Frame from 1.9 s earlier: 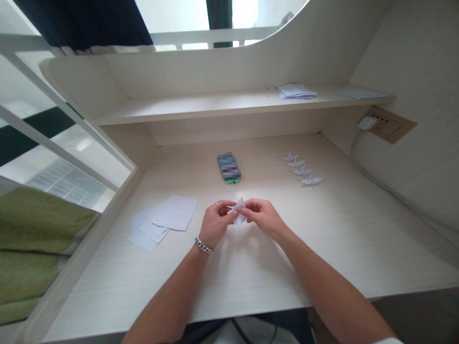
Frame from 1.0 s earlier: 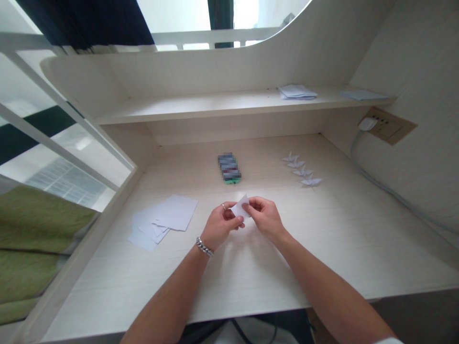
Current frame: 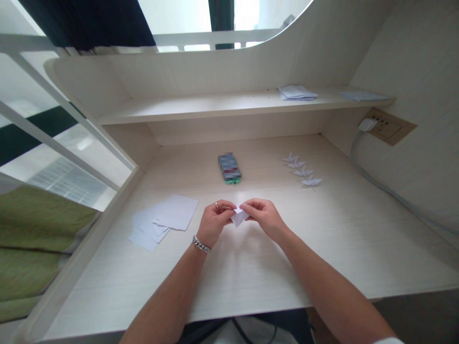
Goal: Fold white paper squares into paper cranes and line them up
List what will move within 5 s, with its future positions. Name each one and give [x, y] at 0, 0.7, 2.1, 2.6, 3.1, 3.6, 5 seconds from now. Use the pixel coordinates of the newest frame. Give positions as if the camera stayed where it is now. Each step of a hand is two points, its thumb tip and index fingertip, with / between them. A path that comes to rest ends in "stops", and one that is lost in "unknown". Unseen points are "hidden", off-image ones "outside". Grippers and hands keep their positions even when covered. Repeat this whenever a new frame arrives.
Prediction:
partly folded white paper: [239, 216] [241, 206] [241, 216] [239, 211] [239, 218] [237, 210] [237, 210]
left hand: [237, 211]/[235, 209] [243, 211]/[240, 215] [238, 216]/[236, 221] [236, 210]/[236, 212] [234, 212]/[234, 221] [241, 213]/[237, 206] [240, 213]/[236, 206]
right hand: [242, 207]/[239, 208] [244, 205]/[252, 202] [244, 212]/[241, 216] [239, 207]/[241, 212] [241, 214]/[241, 217] [243, 213]/[240, 210] [244, 215]/[237, 212]

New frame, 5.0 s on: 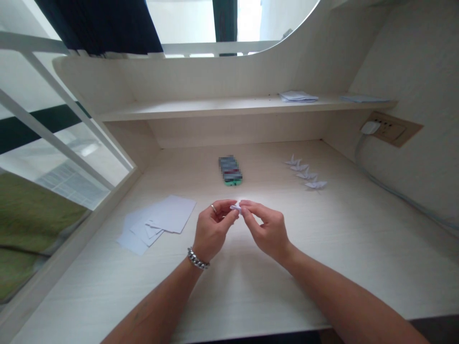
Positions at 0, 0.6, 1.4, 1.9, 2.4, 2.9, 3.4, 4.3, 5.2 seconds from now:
partly folded white paper: [237, 207] [238, 204] [235, 219] [236, 212] [233, 211] [241, 214] [236, 214] [234, 213] [235, 218]
left hand: [240, 211]/[236, 204] [235, 208]/[230, 199] [242, 218]/[242, 212] [242, 216]/[240, 208] [230, 215]/[233, 203] [238, 217]/[244, 208] [236, 214]/[240, 208] [241, 211]/[242, 213] [241, 217]/[241, 207]
right hand: [245, 212]/[237, 209] [250, 205]/[245, 197] [243, 215]/[238, 210] [244, 210]/[242, 211] [239, 221]/[236, 209] [250, 211]/[241, 205] [242, 211]/[237, 209] [242, 210]/[235, 207] [242, 221]/[240, 211]

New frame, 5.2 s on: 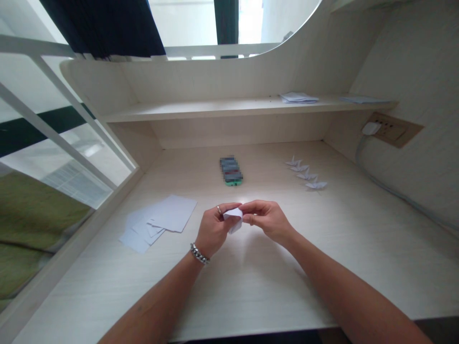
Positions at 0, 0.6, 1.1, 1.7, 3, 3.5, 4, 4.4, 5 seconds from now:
left hand: [241, 216]/[241, 207] [241, 215]/[240, 201] [245, 217]/[240, 201] [245, 217]/[244, 205] [248, 217]/[247, 222] [246, 213]/[245, 217] [243, 216]/[243, 205] [243, 217]/[244, 210] [244, 218]/[243, 211]
right hand: [241, 220]/[240, 210] [244, 209]/[241, 205] [243, 211]/[241, 207] [243, 215]/[241, 210] [242, 214]/[237, 213] [244, 207]/[241, 209] [244, 213]/[243, 206] stops

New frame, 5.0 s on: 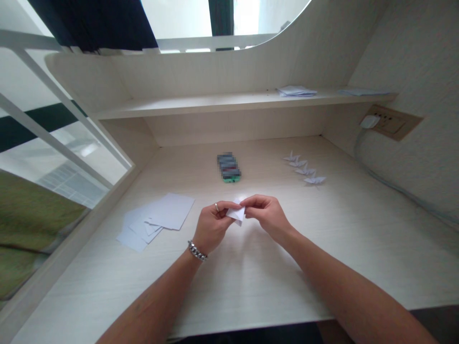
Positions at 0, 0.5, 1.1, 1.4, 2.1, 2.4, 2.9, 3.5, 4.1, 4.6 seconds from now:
partly folded white paper: [237, 214] [238, 212] [243, 209] [239, 209] [237, 212] [239, 216] [242, 223] [243, 222] [241, 214] [239, 210]
left hand: [242, 215]/[241, 208] [240, 206]/[240, 209] [240, 207]/[241, 207] [239, 206]/[238, 207] [241, 208]/[239, 210] [245, 213]/[241, 215] [249, 219]/[244, 223] [249, 221]/[246, 224] [245, 214]/[241, 218] [241, 209]/[236, 206]
right hand: [243, 212]/[240, 205] [239, 208]/[238, 207] [241, 207]/[243, 210] [241, 203]/[237, 207] [240, 206]/[235, 208] [240, 208]/[237, 208] [239, 210]/[239, 214] [242, 205]/[237, 210] [243, 200]/[239, 206] [240, 208]/[240, 209]

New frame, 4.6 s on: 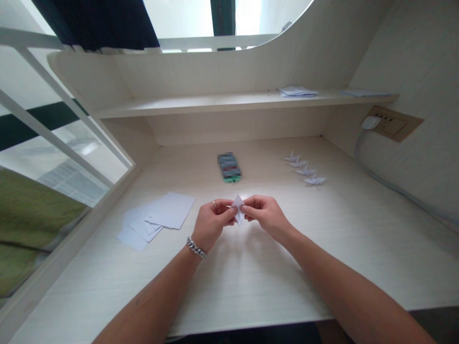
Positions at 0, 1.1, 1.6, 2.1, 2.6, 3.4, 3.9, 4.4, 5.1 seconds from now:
partly folded white paper: [239, 209] [242, 204] [246, 200] [243, 204] [242, 203] [243, 204] [244, 204] [242, 204] [238, 211]
left hand: [241, 209]/[236, 206] [245, 212]/[240, 203] [248, 221]/[241, 206] [250, 225]/[243, 205] [246, 214]/[242, 205] [247, 213]/[243, 205] [248, 221]/[243, 204] [250, 226]/[244, 206] [236, 209]/[234, 206]
right hand: [239, 208]/[240, 208] [242, 201]/[244, 201] [245, 198]/[246, 198] [243, 200]/[244, 202] [241, 205]/[243, 203] [240, 206]/[243, 202] [241, 205]/[244, 202] [240, 207]/[243, 203] [244, 203]/[240, 204]

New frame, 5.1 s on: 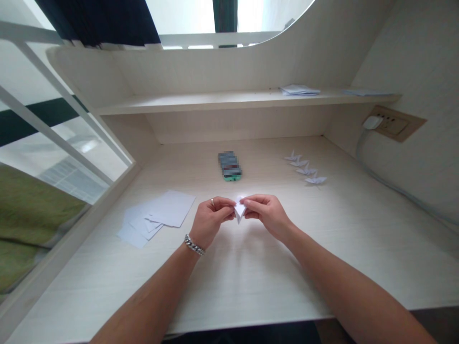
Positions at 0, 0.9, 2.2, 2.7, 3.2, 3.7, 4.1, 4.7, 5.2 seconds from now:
left hand: [237, 208]/[235, 204] [240, 208]/[238, 213] [237, 211]/[238, 215] [236, 210]/[237, 214] [235, 208]/[231, 210] [237, 207]/[235, 207] [238, 211]/[239, 214] [236, 208]/[237, 209] [233, 213]/[236, 215]
right hand: [245, 202]/[241, 202] [240, 206]/[242, 210] [242, 212]/[240, 215] [242, 211]/[241, 215] [244, 208]/[244, 212] [243, 206]/[244, 211] [241, 209]/[240, 209] [244, 205]/[243, 206] [241, 212]/[238, 214]

